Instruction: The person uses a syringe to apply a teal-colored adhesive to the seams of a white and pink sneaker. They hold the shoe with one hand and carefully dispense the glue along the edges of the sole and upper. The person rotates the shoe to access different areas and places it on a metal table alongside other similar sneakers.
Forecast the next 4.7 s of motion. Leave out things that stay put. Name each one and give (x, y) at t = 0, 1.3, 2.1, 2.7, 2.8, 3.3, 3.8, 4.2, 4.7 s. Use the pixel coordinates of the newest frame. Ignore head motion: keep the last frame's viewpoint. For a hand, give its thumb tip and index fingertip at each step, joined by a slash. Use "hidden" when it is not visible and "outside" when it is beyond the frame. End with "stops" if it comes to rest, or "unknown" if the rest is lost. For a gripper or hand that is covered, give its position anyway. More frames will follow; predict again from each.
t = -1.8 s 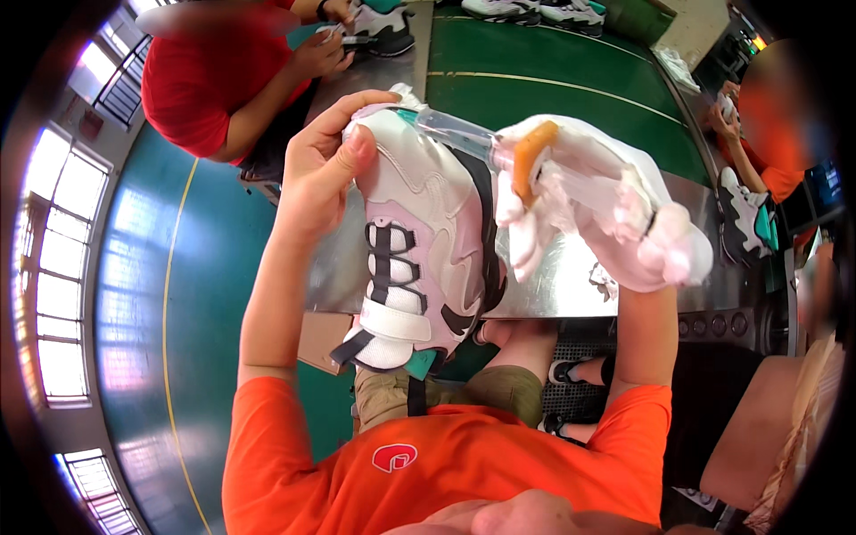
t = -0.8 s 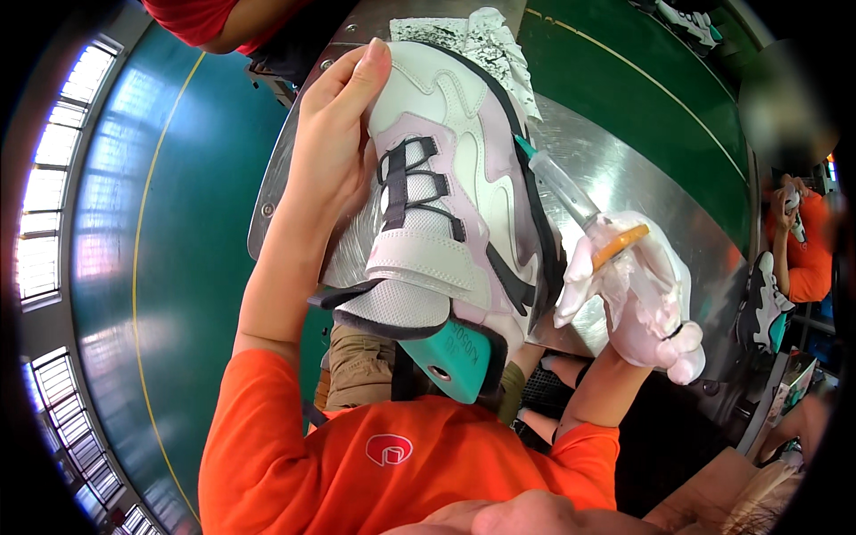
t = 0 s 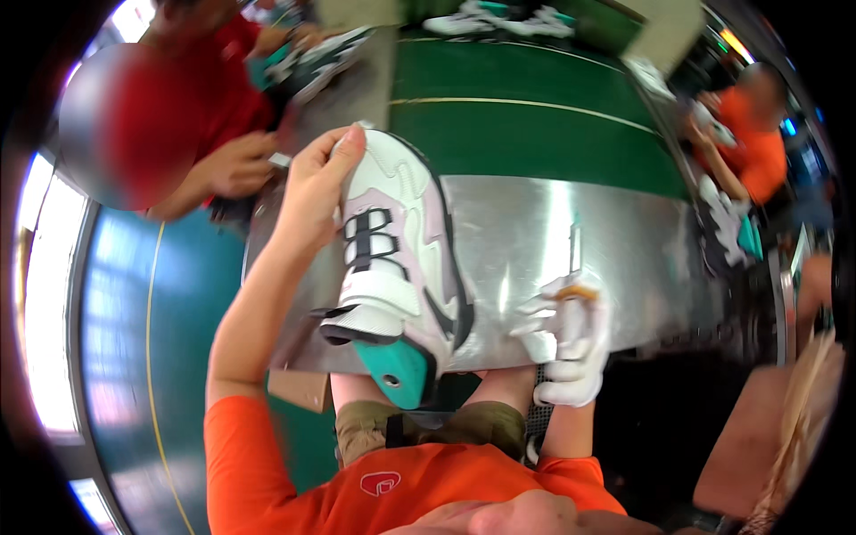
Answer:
glue syringe with teal tip: (576, 277) hidden (577, 367) (561, 405) (561, 405) (581, 400) (560, 380) (337, 295) (347, 275)
white and pink sneaker: (397, 265) (607, 123) stops
white and pink sneaker: (725, 225) (721, 237) (383, 392) (381, 400) (380, 400) (389, 401) (324, 392) (259, 400) (250, 395)
left hand: (360, 132)/(372, 134) (720, 212)/(709, 166) (303, 444)/(322, 444) (317, 448)/(324, 458) (318, 451)/(324, 459) (323, 433)/(324, 432) (278, 438)/(276, 428) (228, 451)/(220, 447) (229, 445)/(223, 439)
right hand: (549, 361)/(571, 271) (496, 387)/(544, 333) (558, 430)/(573, 351) (689, 459)/(563, 388) (686, 457)/(559, 391) (542, 475)/(580, 390) (533, 472)/(546, 373) (383, 352)/(339, 301) (381, 329)/(346, 270)

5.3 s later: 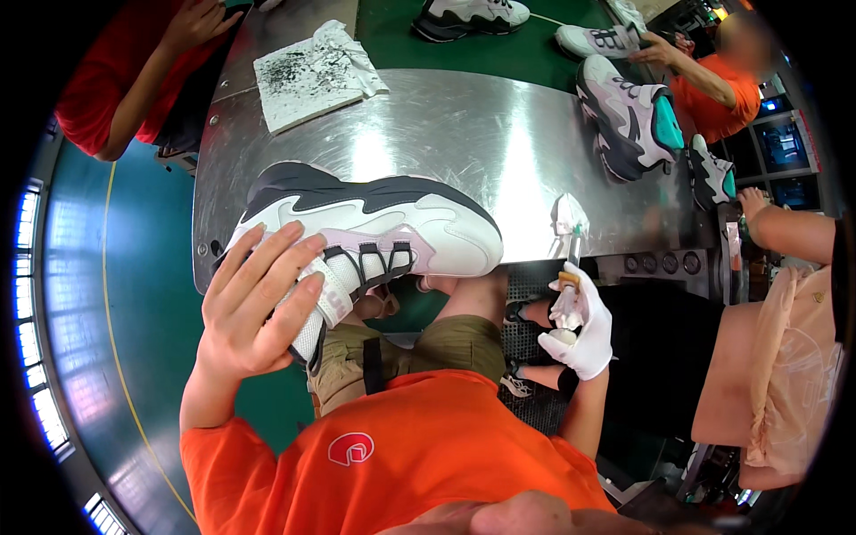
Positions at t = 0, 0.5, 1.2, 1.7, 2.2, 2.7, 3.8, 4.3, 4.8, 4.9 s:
glue syringe with teal tip: (571, 272) (578, 246) (544, 235) (530, 229) (552, 251) (556, 274) (539, 296) (503, 279) (478, 281) (473, 285)
white and pink sneaker: (364, 241) (351, 235) (343, 239) (347, 240) (356, 245) (356, 259) (361, 245) (384, 204) (386, 180) (385, 181)
left hand: (304, 296)/(311, 279) (310, 314)/(307, 277) (298, 290)/(300, 287) (296, 293)/(299, 292) (291, 300)/(296, 293) (304, 334)/(313, 326) (315, 322)/(315, 299) (332, 272)/(317, 185) (341, 208)/(318, 129) (340, 211)/(316, 125)
right hand: (539, 337)/(565, 266) (558, 307)/(571, 237) (658, 296)/(539, 221) (669, 276)/(529, 218) (676, 301)/(553, 242) (653, 341)/(551, 259) (572, 394)/(535, 293) (503, 390)/(492, 280) (474, 367)/(474, 282) (471, 368)/(467, 287)

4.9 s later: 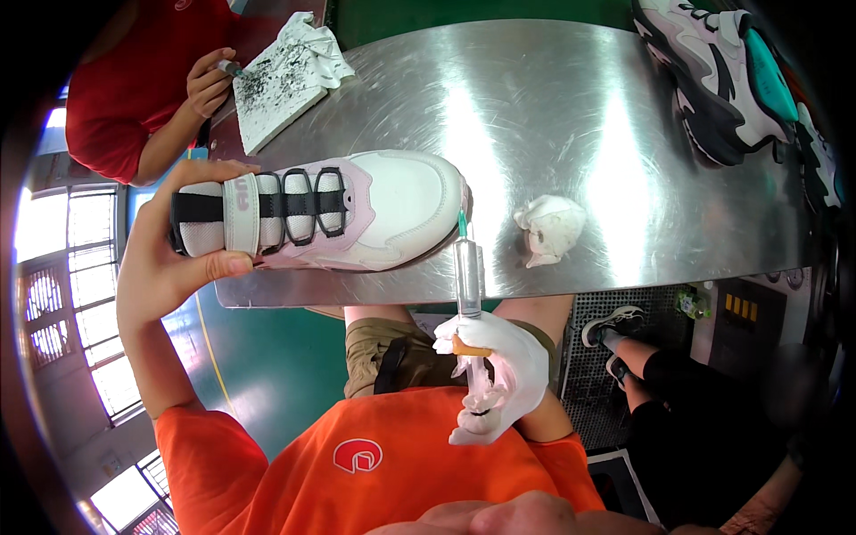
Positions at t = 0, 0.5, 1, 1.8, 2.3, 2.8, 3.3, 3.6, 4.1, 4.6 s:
glue syringe with teal tip: (471, 321) (482, 312) (208, 513) (316, 116) (416, 149) (420, 163) (537, 258) (577, 215) (582, 231) (588, 250)
white and pink sneaker: (325, 211) (311, 217) (156, 414) (272, 226) (285, 218) (295, 222) (341, 53) outside outside outside
left hand: (254, 274)/(237, 170) (434, 217)/(445, 173) (117, 273)/(174, 97) (182, 142)/(225, 100) (193, 130)/(237, 106) (205, 126)/(244, 106) outside outside (752, 63)/outside unknown
right hand: (454, 417)/(453, 329) (466, 422)/(466, 318) unknown

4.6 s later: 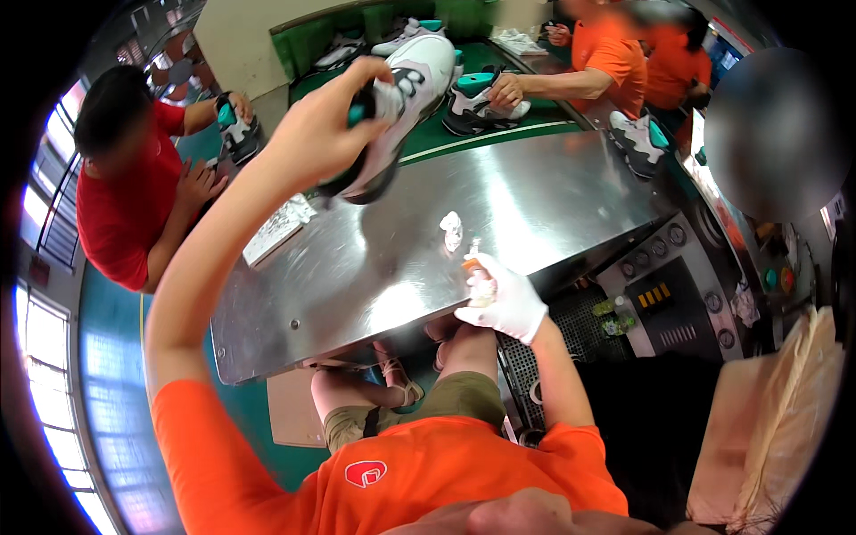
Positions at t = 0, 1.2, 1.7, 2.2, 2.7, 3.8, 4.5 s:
glue syringe with teal tip: (475, 261) (371, 243) (356, 245) (361, 243) (334, 199) (449, 190) (427, 244)
white and pink sneaker: (392, 114) (301, 314) (297, 315) (302, 314) (300, 313) (296, 310) (302, 312)
left hand: (373, 134)/(380, 89) (272, 341)/(268, 326) (274, 338)/(268, 325) (275, 337)/(271, 322) (274, 340)/(271, 324) (274, 346)/(275, 330) (273, 339)/(271, 325)
right hand: (458, 315)/(467, 267) (454, 203)/(376, 238) (435, 192)/(354, 237) (423, 191)/(367, 243) (330, 252)/(333, 202) (451, 268)/(449, 188) (494, 230)/(433, 238)

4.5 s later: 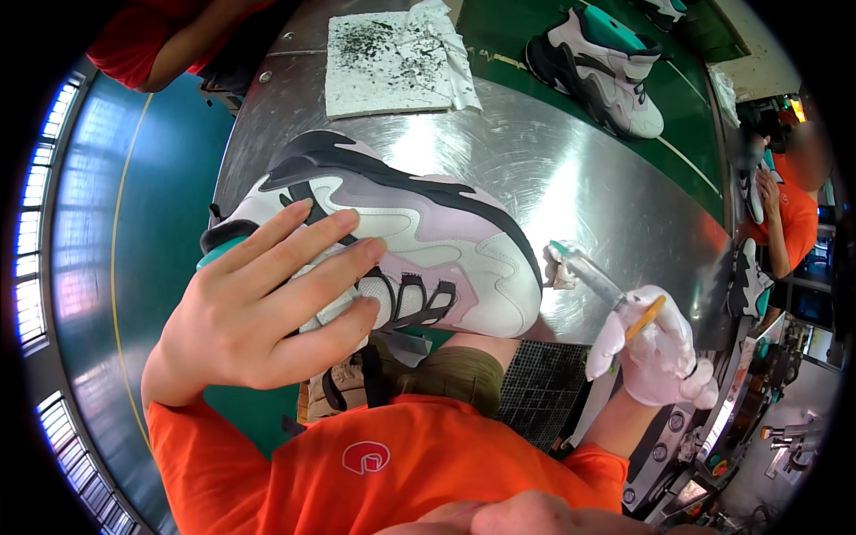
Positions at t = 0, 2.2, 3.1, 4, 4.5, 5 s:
glue syringe with teal tip: (621, 301) (635, 326) (623, 347) (586, 298) (580, 335) (562, 337)
white and pink sneaker: (385, 243) (388, 247) (382, 249) (392, 251) (396, 265) (379, 252)
left hand: (337, 307)/(350, 296) (341, 311)/(353, 308) (338, 318)/(346, 309) (339, 311)/(349, 305) (334, 334)/(343, 329) (341, 342)/(345, 324)
right hand: (697, 383)/(630, 300) (608, 404)/(622, 309) (601, 433)/(615, 322) (679, 393)/(612, 310) (646, 418)/(583, 328) (617, 426)/(560, 317)

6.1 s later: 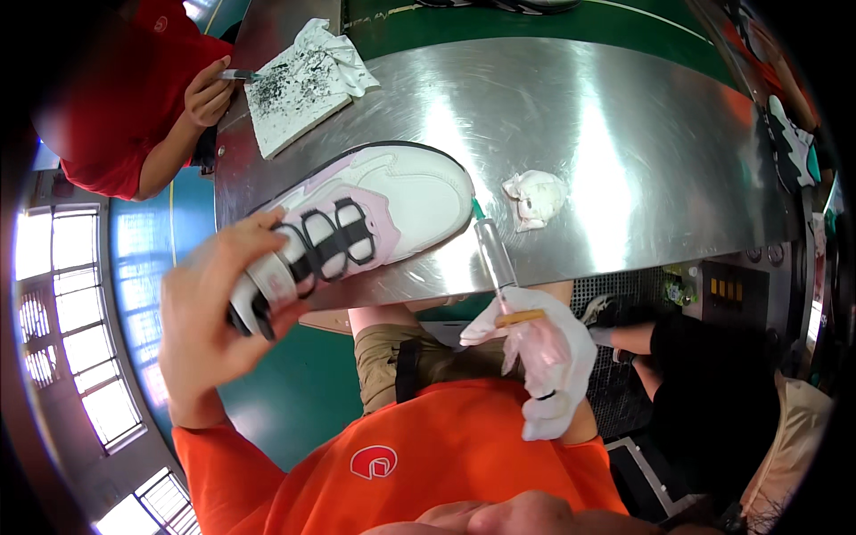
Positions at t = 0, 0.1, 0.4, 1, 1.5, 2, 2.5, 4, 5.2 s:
glue syringe with teal tip: (510, 298) (508, 293) (486, 291) (481, 291) (537, 290) (189, 175) (333, 144) (578, 209) (531, 259)
white and pink sneaker: (350, 225) (349, 222) (342, 204) (344, 195) (304, 236) (279, 260) (302, 224) outside hidden
left hand: (296, 310)/(279, 254) (295, 299)/(277, 235) (282, 267)/(269, 190) (315, 187)/(344, 118) (433, 210)/(444, 153) (155, 191)/(204, 100) (196, 169)/(231, 124) outside (685, 111)/(660, 61)
right hand: (518, 426)/(516, 302) (511, 422)/(502, 298) (478, 399)/(473, 293) (465, 391)/(469, 289) (594, 407)/(530, 284) outside/(259, 129) (455, 254)/(359, 130) (510, 278)/(577, 204) (485, 348)/(516, 250)

